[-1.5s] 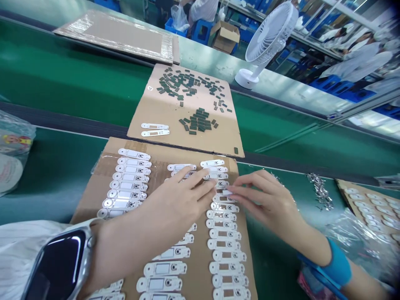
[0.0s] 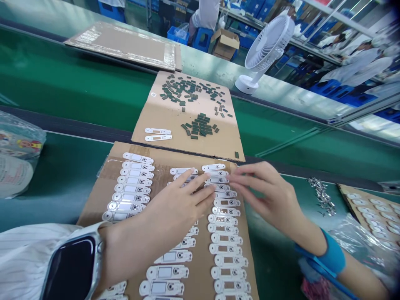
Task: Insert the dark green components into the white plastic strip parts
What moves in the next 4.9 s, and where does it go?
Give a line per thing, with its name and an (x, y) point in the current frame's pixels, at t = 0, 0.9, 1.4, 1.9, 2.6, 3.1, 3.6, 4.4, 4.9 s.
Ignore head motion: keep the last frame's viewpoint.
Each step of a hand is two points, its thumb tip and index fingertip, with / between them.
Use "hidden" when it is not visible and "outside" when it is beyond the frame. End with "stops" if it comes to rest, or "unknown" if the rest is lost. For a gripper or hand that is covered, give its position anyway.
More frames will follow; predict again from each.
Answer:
small dark green rectangular component: hidden (165, 139) (199, 151) (232, 186) (231, 191) (242, 200) (253, 209) (250, 209) (227, 203)
left hand: (194, 213)/(215, 199) (202, 214)/(221, 201) (202, 210)/(217, 197) (226, 172)/(211, 190) (224, 177)/(204, 204) (241, 196)/(218, 222) (242, 206)/(217, 224) (249, 216)/(233, 204) (201, 216)/(215, 203)
right hand: (235, 182)/(227, 179) (141, 145)/(117, 133) (199, 156)/(201, 146) (232, 185)/(233, 172) (237, 189)/(230, 195) (245, 205)/(241, 211) (248, 219)/(246, 211) (255, 216)/(253, 208) (245, 206)/(239, 201)

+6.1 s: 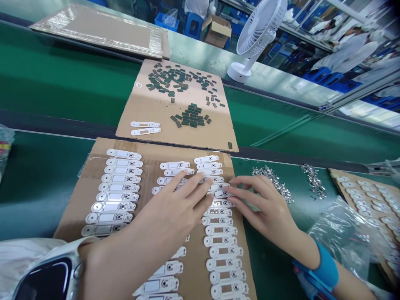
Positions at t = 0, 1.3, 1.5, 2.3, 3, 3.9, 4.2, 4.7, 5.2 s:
small dark green rectangular component: hidden hidden hidden hidden (206, 135) (240, 205) (235, 201) (237, 212) (219, 204)
left hand: (200, 219)/(210, 196) (193, 219)/(210, 197) (190, 217)/(207, 197) (195, 222)/(206, 199) (189, 182)/(194, 183) (230, 195)/(202, 221) (235, 203)/(215, 220) (224, 220)/(210, 210) (195, 223)/(205, 208)
right hand: (233, 196)/(225, 190) (229, 196)/(220, 195) (235, 194)/(228, 190) (223, 136)/(227, 132) (203, 134)/(205, 134) (237, 212)/(240, 198) (240, 203)/(238, 203) (240, 218)/(238, 214) (229, 205)/(221, 202)

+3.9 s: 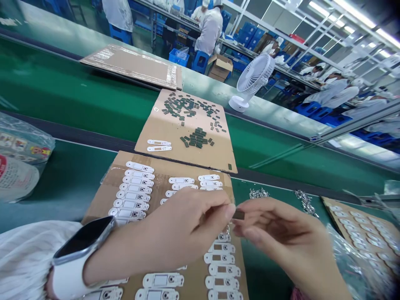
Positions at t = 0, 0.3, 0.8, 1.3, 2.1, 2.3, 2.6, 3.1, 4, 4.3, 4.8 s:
small dark green rectangular component: (238, 215) (234, 212) (236, 225) (220, 219) stops
small dark green rectangular component: hidden hidden hidden hidden hidden hidden (199, 145) (208, 176) (233, 202) (238, 216) (216, 228)
left hand: (231, 207)/(209, 227) (234, 214)/(219, 228) (224, 232)/(213, 223) (197, 237)/(206, 223) (191, 239)/(197, 231) (195, 238)/(203, 227) (194, 232)/(207, 226) (214, 179)/(195, 186) (222, 205)/(215, 206) (227, 221)/(221, 209) (187, 250)/(196, 239)
right hand: (236, 222)/(238, 210) (238, 215)/(237, 214) (238, 231)/(237, 227) (228, 221)/(221, 218) (234, 225)/(222, 219) (222, 174)/(216, 171) (197, 144)/(201, 146) (210, 183)/(213, 184) (234, 199)/(227, 197) (237, 212)/(229, 211) (227, 232)/(219, 226)

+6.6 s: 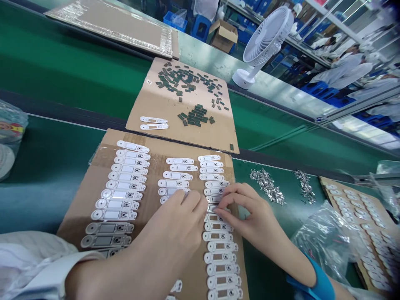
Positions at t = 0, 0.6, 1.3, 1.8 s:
left hand: (188, 229)/(196, 212) (185, 225)/(197, 216) (185, 225)/(202, 212) (193, 234)/(205, 213)
right hand: (218, 205)/(221, 208) (215, 206)/(219, 209) (214, 205)/(217, 210) (229, 212)/(218, 206)

